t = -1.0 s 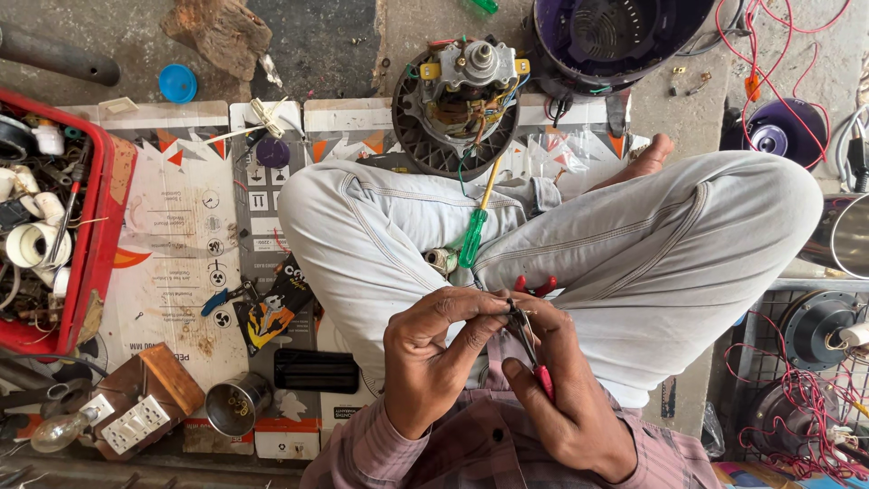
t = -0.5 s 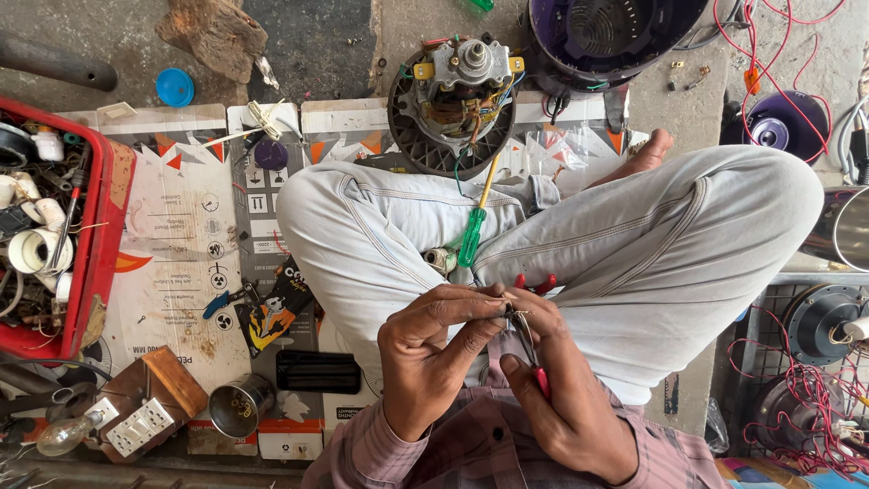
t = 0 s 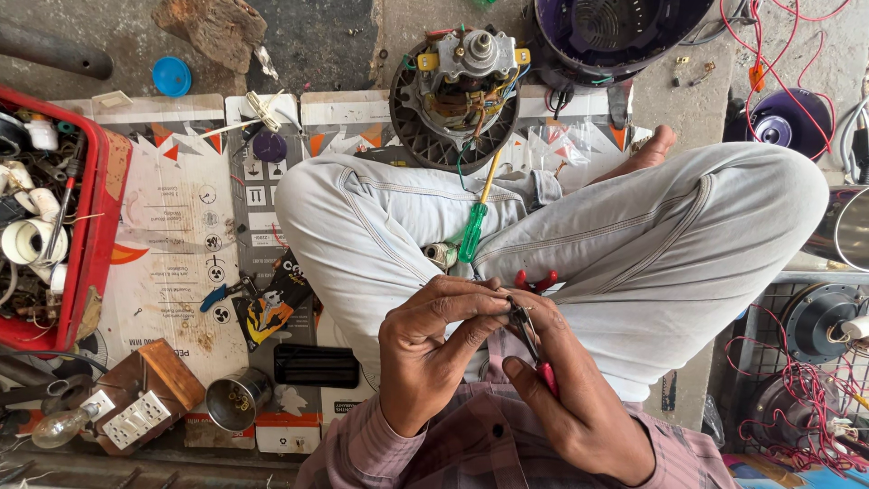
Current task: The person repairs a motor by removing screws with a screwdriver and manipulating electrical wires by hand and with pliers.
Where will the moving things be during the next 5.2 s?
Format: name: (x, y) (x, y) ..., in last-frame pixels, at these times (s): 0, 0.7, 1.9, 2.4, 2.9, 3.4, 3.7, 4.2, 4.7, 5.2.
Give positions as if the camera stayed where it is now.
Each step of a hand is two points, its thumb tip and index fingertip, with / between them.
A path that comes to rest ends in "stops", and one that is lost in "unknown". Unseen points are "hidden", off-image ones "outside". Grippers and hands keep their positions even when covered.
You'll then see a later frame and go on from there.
small red-handled wire cutters: (532, 341) (568, 295) (531, 341) (539, 222) (530, 174) stops
large red-handled combination pliers: (535, 283) (535, 283) (535, 283) (535, 283) (567, 308) (596, 331) (568, 340) (519, 375) (549, 339) (526, 348)
short thin black wire: (502, 311) (490, 301) (500, 321) (416, 268) (441, 275) (455, 297) (473, 319) (469, 320) (480, 294) (480, 314)
left hand: (501, 321)/(501, 303) (488, 317)/(486, 297) (499, 333)/(491, 315) (420, 287)/(419, 258) (432, 284)/(445, 274) (452, 308)/(442, 298) (477, 333)/(444, 337) (470, 329)/(446, 330) (472, 317)/(461, 306) (486, 327)/(465, 311)
right hand: (506, 365)/(503, 292) (560, 320)/(540, 267) (508, 343)/(502, 303) (537, 241)/(536, 199) (520, 301)/(523, 296) (630, 382)/(588, 336) (551, 384)/(544, 352) (545, 420)/(511, 409) (550, 382)/(561, 367) (543, 385)/(520, 366)

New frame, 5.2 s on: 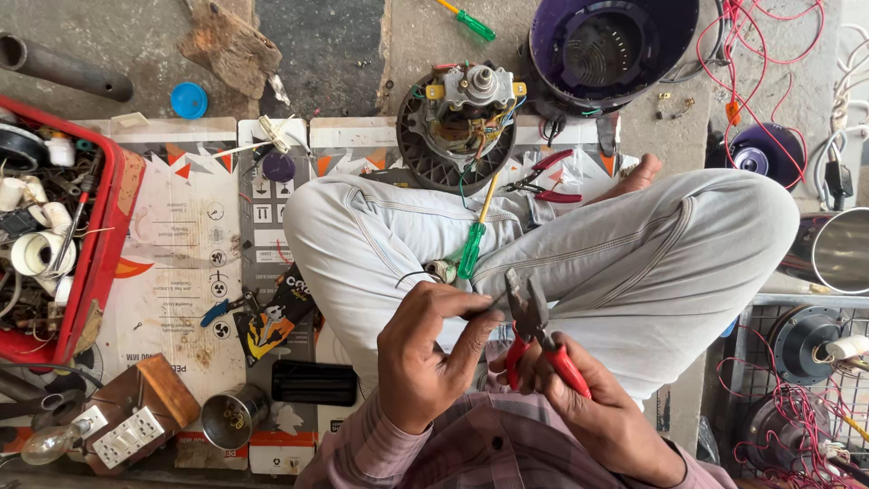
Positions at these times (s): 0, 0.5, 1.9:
large red-handled combination pliers: (535, 338) (533, 340) (571, 300)
short thin black wire: (493, 304) (496, 315) (441, 269)
left hand: (498, 317)/(480, 301) (498, 322)/(490, 302) (479, 284)/(436, 299)
right hand: (550, 380)/(527, 365) (523, 373)/(547, 372) (545, 314)/(552, 309)

